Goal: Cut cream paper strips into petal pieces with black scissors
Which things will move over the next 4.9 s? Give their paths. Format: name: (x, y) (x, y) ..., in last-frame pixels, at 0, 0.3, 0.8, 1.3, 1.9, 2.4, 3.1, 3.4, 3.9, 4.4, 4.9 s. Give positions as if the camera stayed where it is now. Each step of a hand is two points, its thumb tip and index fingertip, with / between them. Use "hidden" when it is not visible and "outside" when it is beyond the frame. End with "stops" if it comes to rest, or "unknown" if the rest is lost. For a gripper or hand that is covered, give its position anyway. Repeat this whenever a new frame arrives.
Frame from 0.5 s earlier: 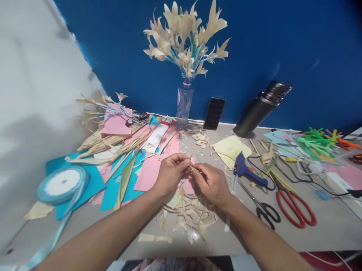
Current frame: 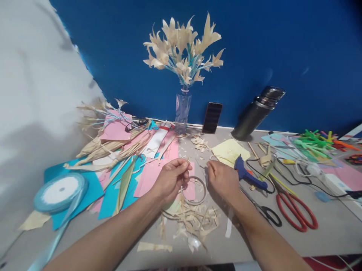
small cream paper strip: (188, 163) (188, 163) (206, 187) (172, 147) (171, 148) (173, 148) (158, 155) hidden hidden hidden hidden
short light blue ribbon piece: hidden hidden (183, 166) (183, 166) (183, 166) (183, 166) (183, 166) (183, 166) (183, 166) (183, 169) (123, 222)
left hand: (191, 163)/(189, 168) (191, 163)/(188, 168) (203, 186)/(206, 191) (177, 153)/(177, 159) (173, 151)/(174, 156) (175, 152)/(176, 158) (158, 160)/(159, 162) (147, 174)/(150, 178) (169, 165)/(171, 167) (170, 165)/(172, 168) (113, 209)/(100, 232)
right hand: (210, 166)/(208, 169) (211, 163)/(209, 166) (207, 165)/(207, 164) (200, 172)/(200, 173) (200, 173)/(200, 173) (179, 232)/(179, 206) (194, 180)/(193, 187) (194, 180)/(193, 187) (196, 175)/(197, 181) (198, 174)/(198, 181) (195, 179)/(196, 186)

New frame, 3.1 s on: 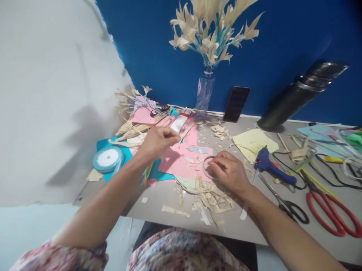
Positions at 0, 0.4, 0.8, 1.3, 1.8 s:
short light blue ribbon piece: (199, 150) (199, 150) (199, 150) (200, 152) (151, 185)
left hand: (179, 140)/(179, 142) (169, 152)/(171, 156) (188, 147)/(190, 149) (189, 146)/(191, 149) (144, 173)/(135, 188)

